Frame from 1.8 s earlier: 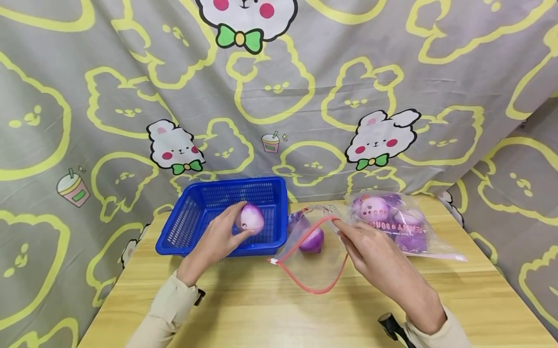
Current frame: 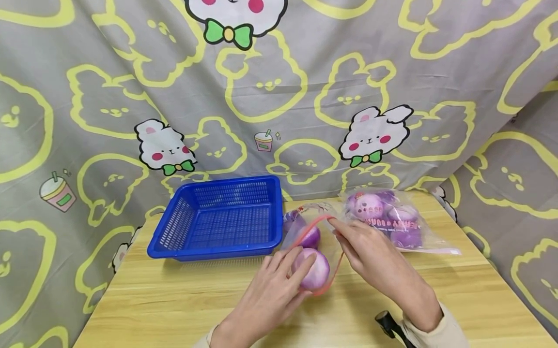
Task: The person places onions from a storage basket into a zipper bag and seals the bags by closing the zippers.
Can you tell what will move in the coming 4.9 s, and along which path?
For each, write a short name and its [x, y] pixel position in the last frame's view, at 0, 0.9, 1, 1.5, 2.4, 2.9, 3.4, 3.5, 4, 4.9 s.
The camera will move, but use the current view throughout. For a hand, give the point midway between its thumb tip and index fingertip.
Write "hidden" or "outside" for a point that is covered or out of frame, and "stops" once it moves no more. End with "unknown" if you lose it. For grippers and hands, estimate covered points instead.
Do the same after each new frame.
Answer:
purple and white onion: [312, 270] [322, 256] [322, 254] [326, 257] [323, 260] [305, 271] stops
clear bag with red zipper: [312, 242] [322, 242] [324, 240] [325, 234] [323, 242] [316, 245] [330, 246] [329, 246] [326, 251] [329, 254]
left hand: [312, 277] [285, 264] [284, 261] [275, 235] [266, 227] [270, 236] [272, 243] [272, 245] [271, 249] [280, 248]
right hand: [334, 229] [355, 221] [361, 217] [383, 205] [392, 201] [321, 227] [268, 241] [274, 241] [279, 240] [287, 241]

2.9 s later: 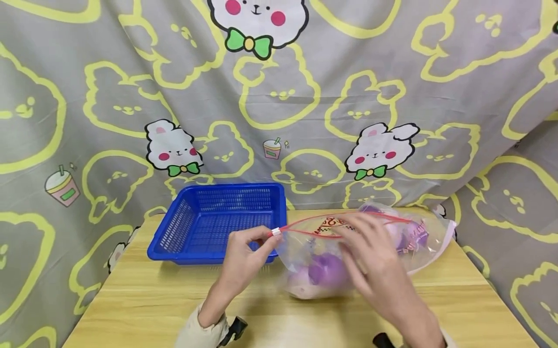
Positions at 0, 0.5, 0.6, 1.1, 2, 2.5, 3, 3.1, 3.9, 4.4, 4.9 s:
clear bag with red zipper: [327, 254] [342, 256] [341, 256] [337, 261] [339, 264] [339, 263] [333, 264] [332, 264] [325, 262] stops
left hand: [281, 243] [282, 250] [283, 252] [282, 256] [290, 256] [287, 258] [285, 257] [284, 258] [281, 262] [277, 259] [273, 258]
right hand: [337, 236] [280, 247] [285, 248] [290, 247] [297, 249] [301, 248] [304, 247] [306, 247] [325, 241] [340, 230] [357, 228]

